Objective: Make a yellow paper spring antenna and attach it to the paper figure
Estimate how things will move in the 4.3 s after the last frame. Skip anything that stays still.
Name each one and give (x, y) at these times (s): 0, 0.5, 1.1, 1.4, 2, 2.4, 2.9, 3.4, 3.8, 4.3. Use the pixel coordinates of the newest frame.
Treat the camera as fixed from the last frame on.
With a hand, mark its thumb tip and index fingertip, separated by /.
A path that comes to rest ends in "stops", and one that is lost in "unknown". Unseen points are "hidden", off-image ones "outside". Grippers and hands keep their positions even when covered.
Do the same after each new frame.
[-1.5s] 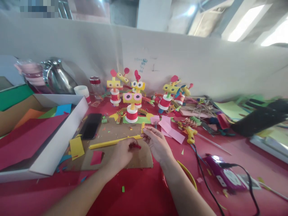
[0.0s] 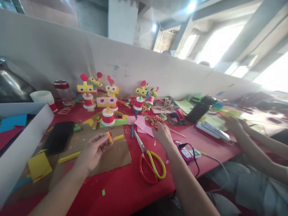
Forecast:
yellow hot glue gun: (157, 124) (155, 130) (152, 142) (142, 151) (136, 149) (137, 149) (137, 150) (138, 150) (138, 151) (146, 146)
left hand: (109, 135)/(108, 135) (112, 138)/(110, 138) (110, 137)/(108, 136) (106, 137)/(105, 135) (109, 139)/(106, 136) (109, 140)/(107, 137) (110, 140)/(107, 138) (110, 140)/(107, 137) (110, 140)/(107, 137) (113, 141)/(110, 139)

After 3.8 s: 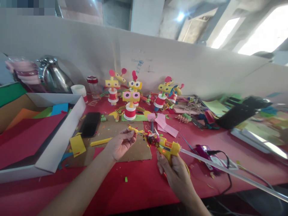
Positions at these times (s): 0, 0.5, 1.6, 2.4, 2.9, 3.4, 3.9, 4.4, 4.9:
small folded yellow paper strip: (134, 130) (135, 131) (139, 136) (139, 137) (138, 135) (138, 135) (139, 136) stops
yellow hot glue gun: (167, 147) (177, 144) (170, 143) (170, 144) (184, 124) (184, 124) (182, 130) stops
left hand: (133, 133)/(131, 129) (137, 134)/(135, 132) (138, 136)/(139, 136) (139, 137)/(138, 137) (138, 135)/(137, 135) (137, 135)/(137, 134) (140, 138)/(139, 136) stops
right hand: (160, 154)/(160, 160) (169, 148)/(167, 154) (164, 150)/(164, 157) (162, 151)/(164, 159) (178, 128)/(179, 135) (180, 124)/(182, 126) (142, 127)/(140, 130) (140, 131)/(139, 131) (139, 131)/(138, 131)

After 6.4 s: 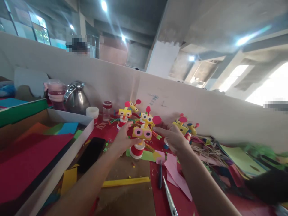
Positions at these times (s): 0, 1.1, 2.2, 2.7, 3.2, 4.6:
small folded yellow paper strip: (152, 125) (143, 127) (144, 128) (144, 127) stops
red paper circle: (157, 120) (147, 123) (147, 124) (148, 123) (146, 121) (150, 123)
left hand: (142, 139)/(134, 123) (143, 138)/(141, 128) (144, 140)/(142, 127) (144, 142)/(142, 127) (144, 140)/(142, 125) (143, 139)/(141, 128)
right hand: (154, 127)/(152, 123) (146, 129)/(143, 125) (147, 130)/(144, 125) (147, 129)/(144, 125) (152, 132)/(150, 125) (145, 140)/(148, 126)

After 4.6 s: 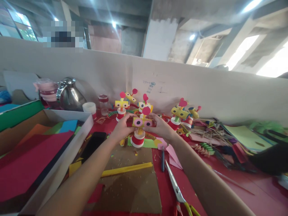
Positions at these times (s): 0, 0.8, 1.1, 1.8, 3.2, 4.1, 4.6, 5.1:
red paper circle: (146, 111) (142, 112) (145, 113) (140, 109) (145, 111) (145, 111) (147, 112) (144, 113)
left hand: (140, 128)/(138, 118) (138, 129)/(138, 119) (140, 129)/(140, 121) (139, 129)/(137, 114) (135, 154)/(133, 144) (127, 155)/(126, 148) (138, 154)/(134, 143) (142, 144)/(134, 136)
right hand: (143, 128)/(144, 114) (140, 134)/(142, 127) (142, 134)/(145, 125) (140, 129)/(141, 116) (145, 129)/(144, 118) stops

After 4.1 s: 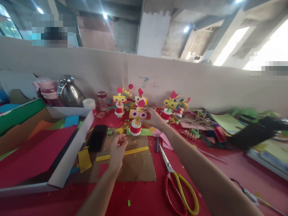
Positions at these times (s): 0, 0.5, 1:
left hand: (128, 141)/(126, 135) (136, 139)/(133, 131) (139, 132)/(133, 126)

